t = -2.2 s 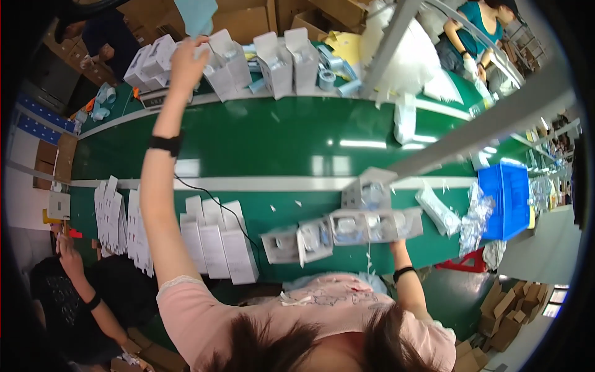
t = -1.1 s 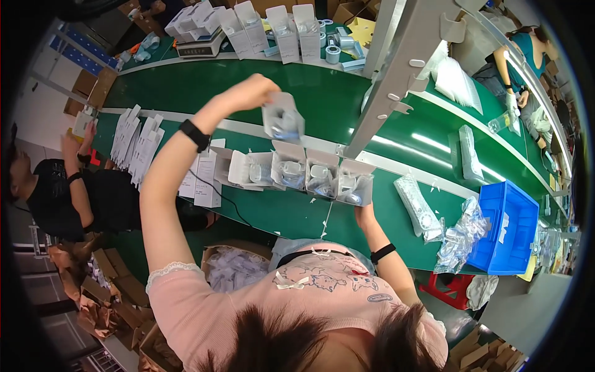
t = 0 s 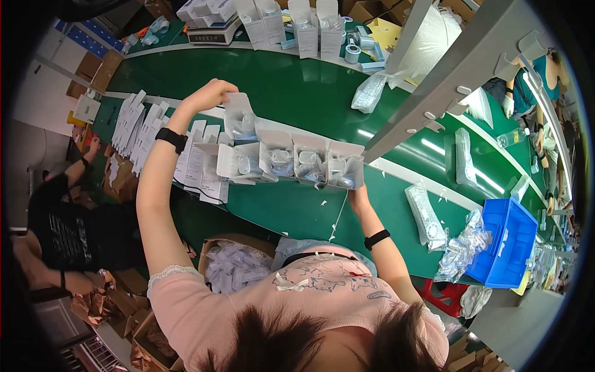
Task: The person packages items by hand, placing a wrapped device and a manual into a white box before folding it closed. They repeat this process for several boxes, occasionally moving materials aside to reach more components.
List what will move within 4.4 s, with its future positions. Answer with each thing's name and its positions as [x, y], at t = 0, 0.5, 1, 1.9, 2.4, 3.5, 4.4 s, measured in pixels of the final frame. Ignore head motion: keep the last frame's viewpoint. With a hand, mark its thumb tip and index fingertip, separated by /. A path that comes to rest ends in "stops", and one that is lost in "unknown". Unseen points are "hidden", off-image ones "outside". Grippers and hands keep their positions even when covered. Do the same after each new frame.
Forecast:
row of filled white boxes: [293, 162] [294, 164] [293, 156] [279, 152] stops
white product box: [184, 160] [184, 160] [184, 160] [184, 160] [184, 160] [184, 160] [143, 179]
white product box: [197, 166] [197, 166] [197, 166] [197, 166] [197, 166] [197, 166] [163, 178]
white product box: [213, 181] [213, 181] [213, 181] [213, 181] [213, 181] [213, 181] [191, 172]
bubble-wrapped device: [369, 93] [369, 93] [369, 93] [369, 93] [308, 73] [325, 214] [218, 220]
bubble-wrapped device: [464, 156] [464, 156] [464, 156] [389, 221] [383, 223] stops
left hand: [226, 101]/[234, 96] [293, 144]/[302, 133] [289, 138]/[292, 125] [299, 215]/[308, 187] [301, 76]/[294, 61] [260, 239]/[279, 225] [161, 202]/[160, 198]
right hand: [357, 167]/[348, 160] [357, 167]/[347, 161] [361, 165]/[356, 160] [384, 234]/[397, 206] [380, 204]/[387, 188] [338, 216]/[302, 184] [213, 220]/[211, 204]

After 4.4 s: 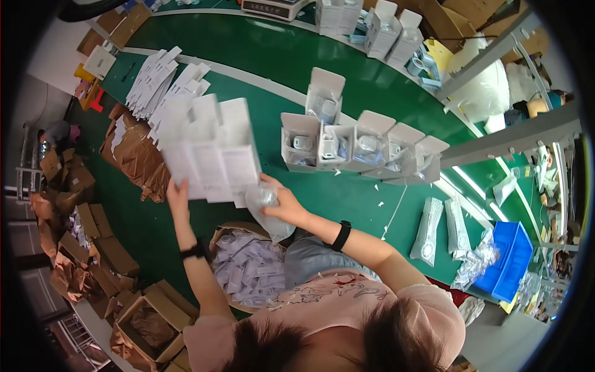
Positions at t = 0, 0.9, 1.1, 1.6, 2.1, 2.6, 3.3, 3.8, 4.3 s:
white product box: [177, 149] [352, 200] [358, 195] [358, 195] [358, 195] [346, 183] [338, 190] [360, 194] [360, 194]
white product box: [208, 151] [391, 205] [396, 201] stops
white product box: [240, 149] [417, 210] [424, 205] stops
bubble-wrapped device: [270, 210] [396, 243] [397, 243] [390, 243] [396, 244] [405, 215] [341, 198] [362, 206] [362, 206]
bubble-wrapped device: [504, 189] [504, 189] [504, 189] [504, 189] [504, 189] [504, 189] [504, 189] [458, 153] [457, 168]
left hand: [186, 180]/[183, 176] [332, 215]/[323, 189] [297, 202]/[278, 176] [297, 164]/[283, 152] [285, 173]/[267, 158] [344, 208]/[339, 186] [335, 212]/[317, 192] [343, 226]/[328, 213] [372, 221]/[376, 207]
right hand: [264, 211]/[261, 191] [400, 243]/[400, 225] [402, 245]/[404, 226] [396, 243]/[399, 225] [404, 246]/[413, 223] [437, 215]/[447, 196] [461, 200]/[469, 191] [452, 153]/[458, 145] [462, 164]/[472, 148]

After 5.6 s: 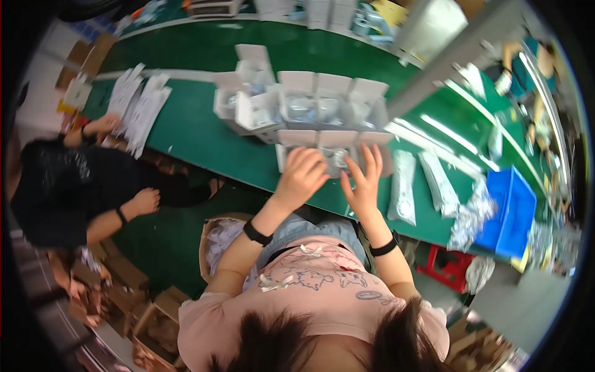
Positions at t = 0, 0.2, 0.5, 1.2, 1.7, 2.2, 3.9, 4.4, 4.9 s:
white product box: [374, 152] [376, 156] [394, 160] [405, 141] [385, 154] [396, 165] [371, 168] [377, 164] [383, 173]
bubble-wrapped device: [439, 183] [439, 183] [439, 183] [439, 183] [439, 184] [431, 175] [369, 171] [376, 170] [379, 176]
small bagged cable: hidden hidden hidden hidden hidden hidden [442, 205] [408, 188] [388, 177]
left hand: [324, 178]/[324, 167] [322, 178]/[324, 167] [323, 179]/[328, 168] [375, 198]/[387, 181] [372, 183]/[377, 163] [371, 185]/[388, 163] [380, 190]/[358, 165] [374, 181]/[372, 174] [320, 172]/[309, 169]
right hand: [351, 173]/[352, 158] [384, 180]/[392, 167] [434, 178]/[445, 167] [404, 163]/[405, 153] [417, 174]/[420, 166] [421, 175]/[432, 158] [445, 214]/[455, 203] [426, 193]/[430, 191] [403, 187]/[397, 165]

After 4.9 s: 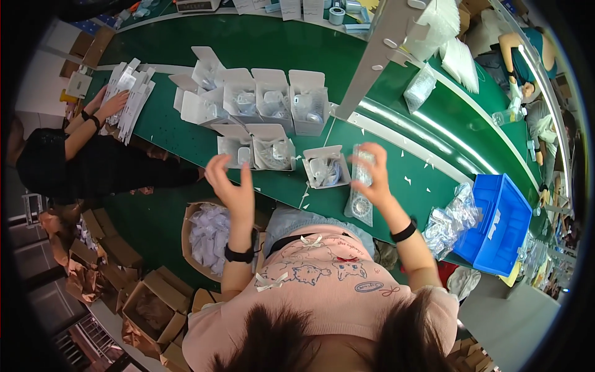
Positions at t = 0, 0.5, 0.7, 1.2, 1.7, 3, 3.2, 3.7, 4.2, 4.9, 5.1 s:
white product box: [235, 149] [223, 151] [206, 174] [250, 187] [317, 155] [342, 145] [344, 139] [337, 141] [339, 138] [328, 145] [338, 138]
white product box: [272, 148] [259, 157] [232, 166] [294, 221] [349, 175] [382, 160] stops
white product box: [326, 166] [299, 156] [275, 139] stops
bubble-wrapped device: [244, 155] hidden hidden hidden hidden [344, 155] hidden hidden hidden [330, 147] [358, 153]
bubble-wrapped device: [322, 169] [294, 159] [272, 142] stops
bubble-wrapped device: [277, 152] [262, 161] hidden hidden hidden hidden hidden [375, 169] stops
bubble-wrapped device: [419, 88] [419, 88] [419, 88] [405, 72] [414, 169] [406, 193] stops
small bagged cable: [332, 171] [308, 165] hidden hidden hidden hidden hidden hidden hidden hidden hidden
small bagged cable: hidden hidden hidden hidden hidden [387, 171] [377, 165] [331, 154] [331, 148] hidden hidden
left hand: [251, 163]/[239, 160] [243, 158]/[236, 163] [209, 175]/[202, 182] [259, 227]/[253, 222] [334, 166]/[326, 171] [341, 165]/[341, 144] [338, 165]/[339, 151] [322, 139]/[320, 139] [323, 138]/[321, 138] [316, 140]/[318, 135] [341, 157]/[347, 153]
right hand: [348, 183]/[345, 159] [323, 158]/[318, 147] [301, 147]/[301, 137] [376, 81]/[384, 69] [396, 197]/[394, 184] [402, 170]/[418, 145] [391, 167]/[411, 148] [340, 171]/[336, 164] [333, 170]/[330, 159] [389, 210]/[395, 205] [436, 222]/[447, 222]

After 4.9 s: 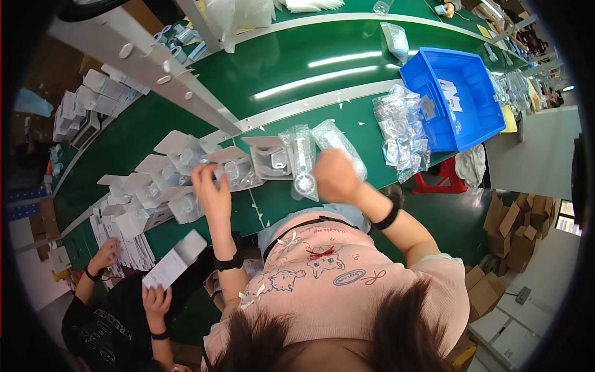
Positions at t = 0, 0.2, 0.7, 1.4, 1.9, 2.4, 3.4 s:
white product box: [271, 158] [271, 158] [271, 158] [272, 146] stops
small bagged cable: hidden [400, 149] [387, 126] [284, 175] stops
left hand: [222, 172]/[220, 168] [239, 177]/[239, 171] [272, 183]/[281, 174] [268, 162]/[262, 162] [267, 162]/[263, 162] stops
right hand: [322, 182]/[322, 174] [395, 146]/[406, 138] [381, 134]/[390, 123] [296, 175]/[289, 175] [292, 180]/[285, 176] [293, 183]/[287, 176] [297, 174]/[289, 175]

